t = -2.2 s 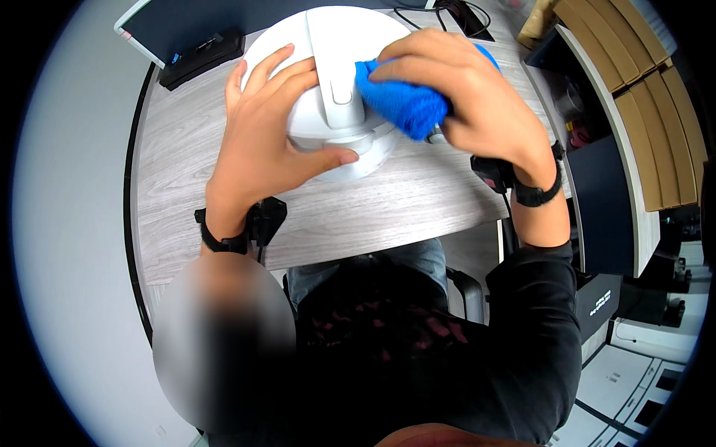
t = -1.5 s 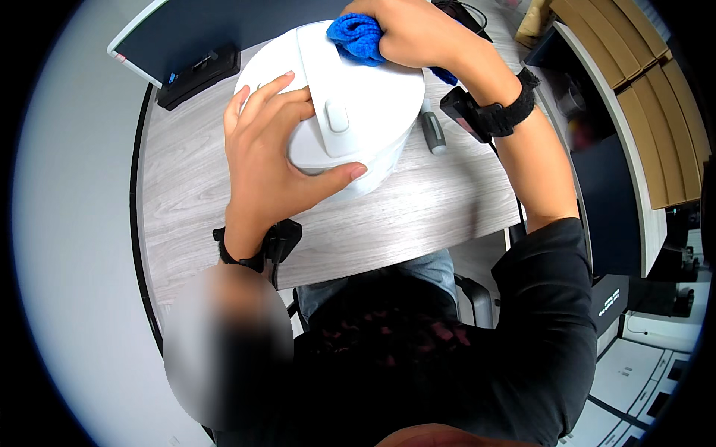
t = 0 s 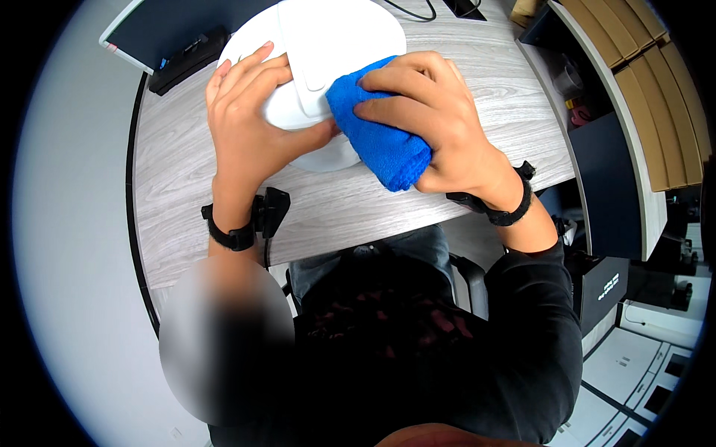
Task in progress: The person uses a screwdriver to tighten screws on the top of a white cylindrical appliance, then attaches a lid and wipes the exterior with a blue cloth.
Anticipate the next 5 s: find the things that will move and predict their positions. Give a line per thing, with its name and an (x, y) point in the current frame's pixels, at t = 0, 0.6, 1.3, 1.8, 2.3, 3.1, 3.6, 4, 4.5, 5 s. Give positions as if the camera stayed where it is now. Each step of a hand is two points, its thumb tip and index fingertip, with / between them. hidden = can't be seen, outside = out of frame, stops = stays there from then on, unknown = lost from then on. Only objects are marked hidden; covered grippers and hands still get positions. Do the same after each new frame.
blue microfiber cloth: (380, 125) (403, 83) (402, 96) (375, 130) (379, 121) (400, 131) (419, 127) (386, 140) (413, 126) (382, 141)
left hand: (330, 119)/(303, 76) (324, 119)/(302, 76) (315, 130)/(304, 70) (296, 132)/(303, 75) (300, 120)/(296, 74) (300, 130)/(283, 68) (315, 136)/(306, 78) (321, 134)/(323, 87) (302, 132)/(253, 52) (306, 139)/(301, 78)
right hand: (402, 139)/(362, 113) (399, 92)/(381, 57) (383, 118)/(383, 81) (353, 153)/(338, 154) (351, 149)/(338, 130) (377, 150)/(361, 119) (400, 142)/(384, 116) (374, 153)/(355, 130) (394, 136)/(384, 110) (367, 153)/(348, 127)

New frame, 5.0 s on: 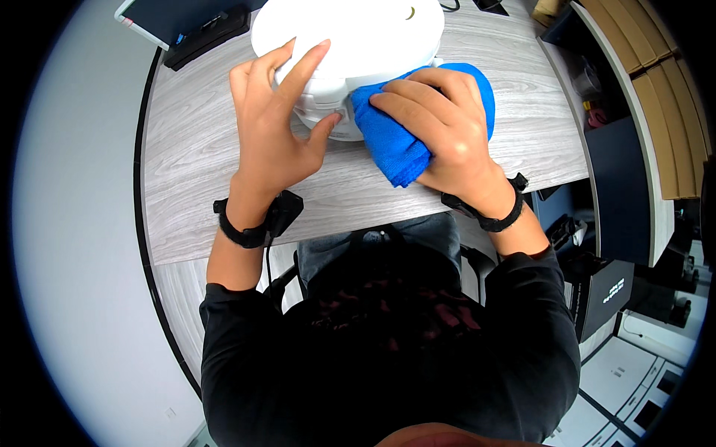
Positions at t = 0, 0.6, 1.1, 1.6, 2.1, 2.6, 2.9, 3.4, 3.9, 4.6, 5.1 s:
blue microfiber cloth: (409, 118) (430, 78) (404, 66) (412, 59) (461, 42) (431, 38) outside (464, 51) (409, 105) (401, 125) (415, 113)
left hand: (330, 113)/(332, 48) (338, 111)/(330, 21) (368, 113)/(353, 25) (380, 119)/(358, 27) (379, 120)/(357, 27) (380, 119)/(358, 26) (380, 120)/(357, 26) (363, 127)/(351, 29) (371, 118)/(360, 25) (328, 122)/(354, 38) (353, 118)/(373, 40)
right hand: (392, 131)/(377, 100) (424, 88)/(409, 45) (420, 76)/(383, 37) (432, 65)/(386, 28) (470, 44)/(438, 16) (441, 33)/(407, 8) outside (468, 61)/(441, 19) (395, 115)/(388, 79) (379, 141)/(372, 106) (402, 121)/(394, 83)

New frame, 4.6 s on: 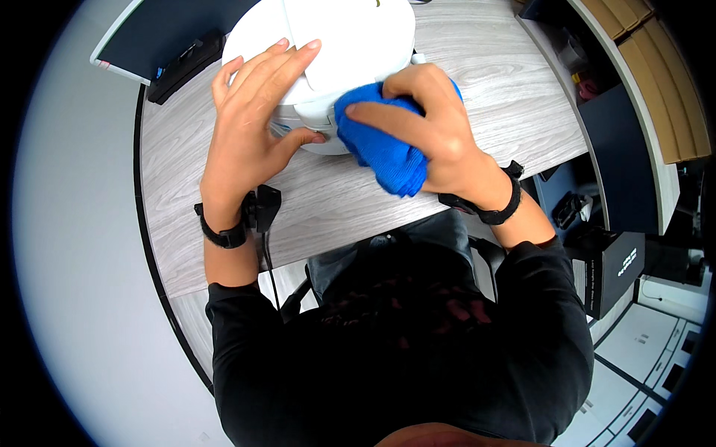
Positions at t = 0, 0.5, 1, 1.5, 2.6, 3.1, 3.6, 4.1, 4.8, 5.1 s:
blue microfiber cloth: (387, 134) (399, 119) (392, 133) (386, 149) (411, 150) (417, 126) (417, 128) (410, 143) (376, 149) (386, 151)
left hand: (315, 139)/(325, 52) (340, 131)/(345, 51) (326, 116)/(350, 46) (319, 118)/(366, 61) (352, 119)/(360, 62) (326, 118)/(339, 65) (323, 117)/(337, 66) (322, 117)/(335, 64) (314, 116)/(342, 62) (312, 116)/(343, 61)
right hand: (369, 153)/(354, 120) (389, 129)/(372, 93) (375, 137)/(353, 114) (381, 154)/(355, 140) (417, 155)/(390, 127) (412, 136)/(395, 104) (409, 136)/(391, 106) (410, 148)/(387, 119) (371, 154)/(344, 127) (386, 156)/(361, 124)

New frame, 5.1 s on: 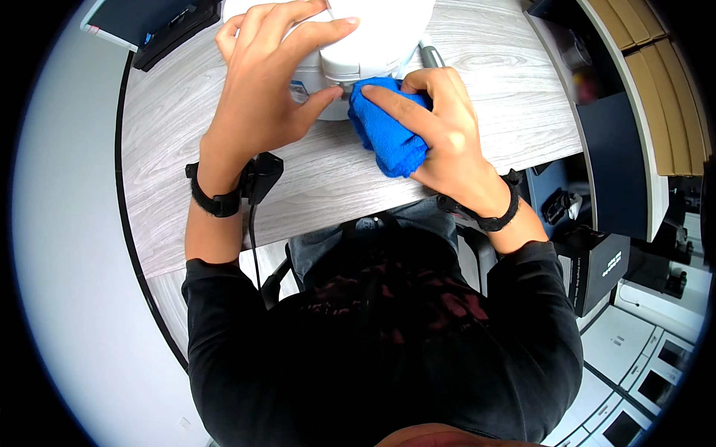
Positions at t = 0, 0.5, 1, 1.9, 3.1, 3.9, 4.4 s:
blue microfiber cloth: (388, 125) (362, 128) (364, 133) (367, 130) (377, 130) (370, 136) (370, 136)
right hand: (386, 131)/(366, 94) (369, 133)/(339, 93) (377, 141)/(345, 101) (390, 139)/(351, 102) (396, 136)/(360, 100) (376, 148)/(344, 95) (392, 146)/(351, 104)

